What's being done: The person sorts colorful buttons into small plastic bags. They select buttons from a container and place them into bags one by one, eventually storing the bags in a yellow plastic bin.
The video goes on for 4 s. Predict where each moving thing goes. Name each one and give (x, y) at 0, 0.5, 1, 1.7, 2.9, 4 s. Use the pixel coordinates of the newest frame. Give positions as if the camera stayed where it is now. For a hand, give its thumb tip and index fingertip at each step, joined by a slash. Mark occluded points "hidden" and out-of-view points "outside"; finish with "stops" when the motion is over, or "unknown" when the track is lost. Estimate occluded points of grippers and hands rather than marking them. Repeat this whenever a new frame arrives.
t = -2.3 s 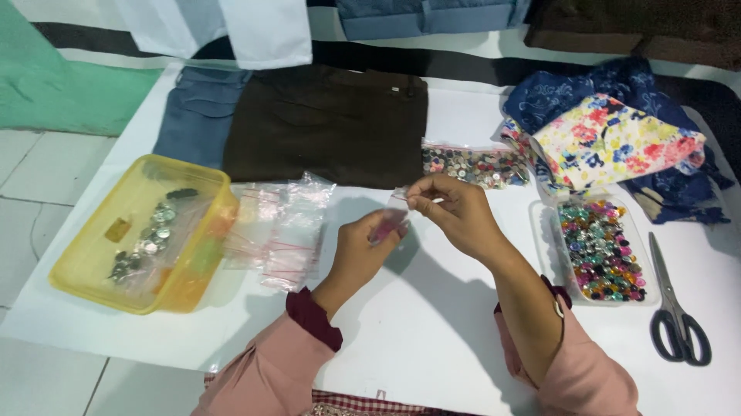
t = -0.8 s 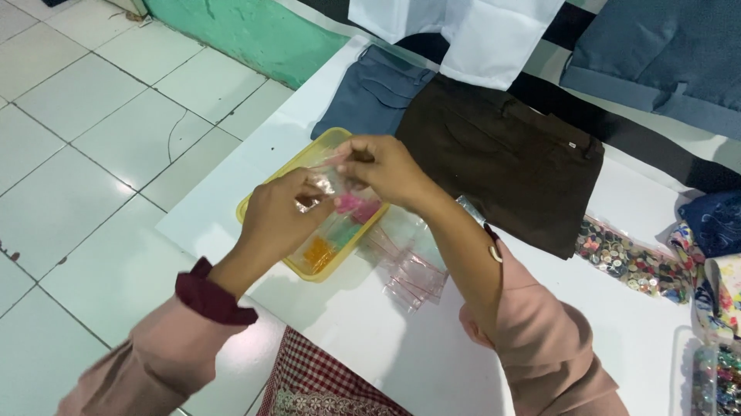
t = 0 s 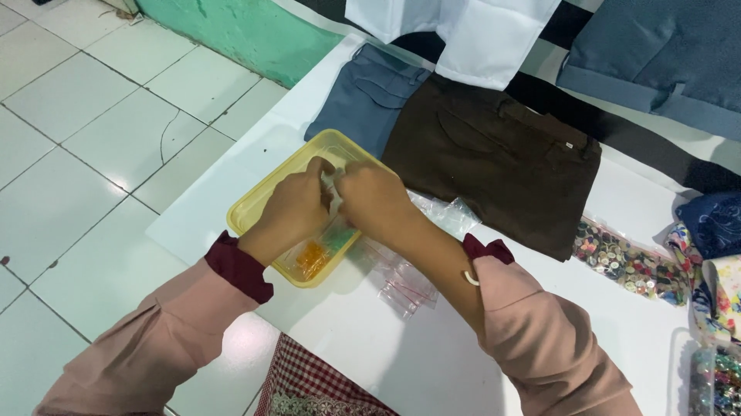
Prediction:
small bag of pink buttons: (333, 194) (352, 212) hidden hidden hidden hidden
left hand: (323, 201)/(327, 176) (318, 199)/(324, 189) (436, 212)/(456, 190) (713, 387)/(721, 374) (734, 374)/(735, 368) (605, 331)/(604, 316)
right hand: (345, 206)/(346, 196) (364, 203)/(364, 202) (481, 252)/(477, 237) outside outside (622, 341)/(625, 330)

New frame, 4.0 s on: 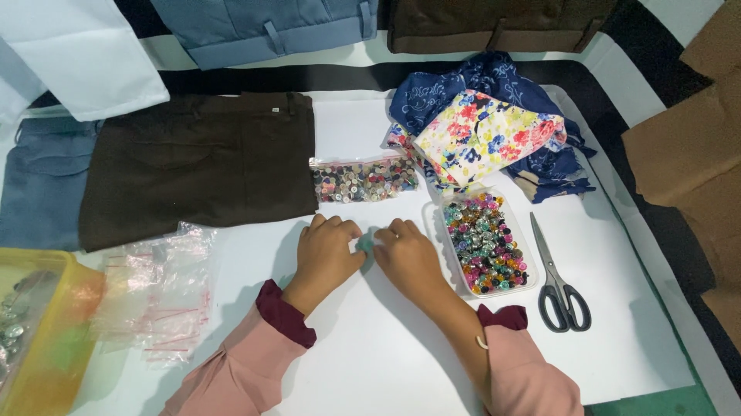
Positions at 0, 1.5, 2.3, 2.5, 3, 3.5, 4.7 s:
teal button: hidden (434, 209) (359, 255) stops
left hand: (359, 251)/(356, 239) (438, 212)/(435, 208) (361, 262)/(356, 252) (378, 248)/(374, 240) (464, 236)/(467, 236) (461, 238)/(461, 235) (355, 276)/(350, 270)
right hand: (381, 248)/(380, 237) (466, 204)/(465, 197) (381, 257)/(377, 253) (426, 227)/(420, 216) (487, 227)/(486, 219) (489, 227)/(485, 221) (382, 267)/(381, 258)

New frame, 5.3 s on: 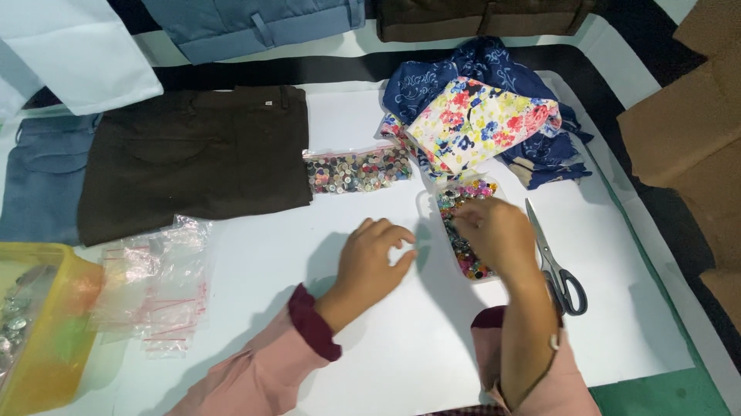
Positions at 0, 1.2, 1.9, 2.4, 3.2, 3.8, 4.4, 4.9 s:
small clear zip bag: hidden hidden hidden hidden hidden (182, 296) (166, 302) (243, 289)
left hand: (411, 252)/(411, 243) (466, 230)/(465, 226) (353, 263)/(348, 269) (359, 253)/(351, 261) (215, 295)/(205, 292) (179, 332)/(172, 288) (164, 311)/(154, 294) (245, 281)/(231, 287)
right hand: (461, 223)/(456, 216) (485, 219)/(481, 210) (389, 257)/(387, 258) (386, 252)/(386, 254) (269, 289)/(267, 285) (201, 298)/(195, 294) (184, 289)/(182, 288) (253, 272)/(250, 263)

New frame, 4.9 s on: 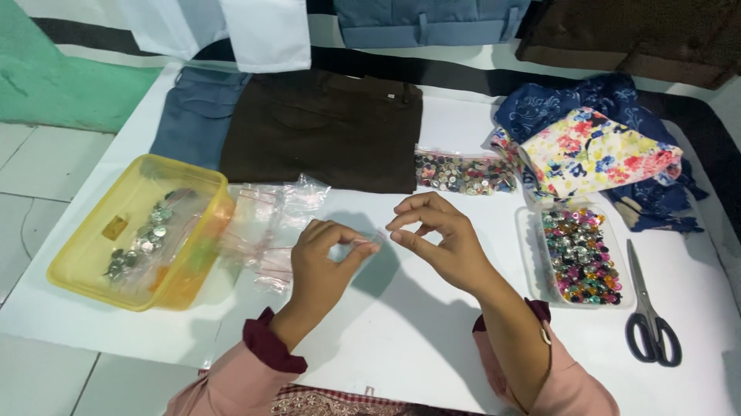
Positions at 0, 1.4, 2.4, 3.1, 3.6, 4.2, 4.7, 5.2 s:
small clear zip bag: (372, 248) (424, 227) stops
teal button: (464, 242) (464, 242) (464, 242) (451, 225) (439, 210) hidden hidden hidden
left hand: (374, 243)/(363, 244) (439, 234)/(432, 205) stops
right hand: (392, 234)/(390, 226) (459, 232)/(447, 223) (459, 213)/(454, 201) (457, 240)/(447, 233) (441, 218)/(441, 204) (471, 254)/(468, 244) (453, 211)/(457, 201) (443, 215)/(445, 202)

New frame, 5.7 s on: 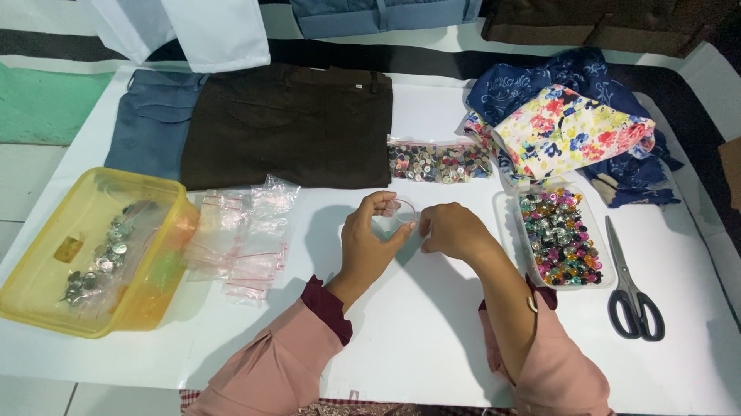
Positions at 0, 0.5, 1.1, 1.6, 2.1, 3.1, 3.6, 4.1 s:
small clear zip bag: (395, 222) (394, 220) (387, 221) (364, 230) (193, 257) hidden hidden hidden
left hand: (410, 226)/(393, 198) (411, 226)/(392, 200) (407, 226)/(391, 196) (350, 208)/(357, 207) (152, 245)/(150, 238) (103, 291)/(94, 277) (134, 244)/(120, 227) (394, 244)/(402, 237)
right hand: (428, 247)/(423, 236) (432, 215)/(427, 201) (402, 223)/(405, 211) (371, 232)/(369, 187) (212, 260)/(199, 216) (124, 276)/(156, 273) (173, 250)/(168, 240) (451, 230)/(445, 214)

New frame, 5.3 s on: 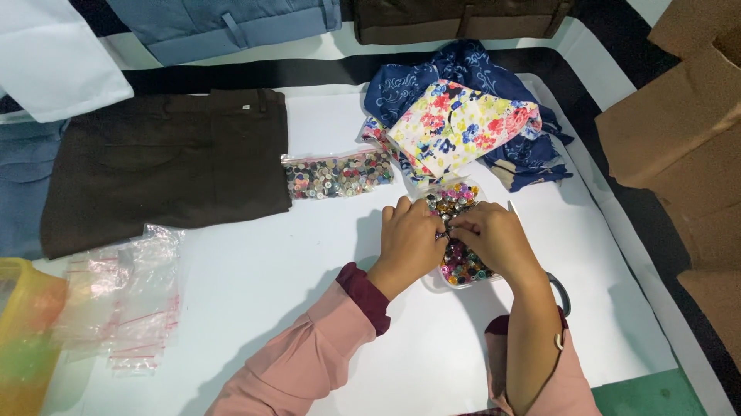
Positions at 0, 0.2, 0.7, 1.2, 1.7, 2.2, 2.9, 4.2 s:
silver button: hidden hidden (436, 230) (380, 235) (328, 240) (323, 238) (327, 239) hidden
left hand: (441, 239)/(437, 234) (444, 241)/(439, 235) (441, 234)/(440, 226) (381, 246)/(384, 236) (327, 248)/(326, 238) (326, 242)/(329, 233) (430, 245)/(427, 240) (374, 229)/(371, 226)
right hand: (456, 232)/(453, 221) (458, 230)/(454, 223) (457, 226)/(454, 218) (413, 216)/(408, 215) (347, 237)/(345, 236) (345, 235)/(343, 229) (460, 231)/(455, 222) (402, 223)/(410, 222)

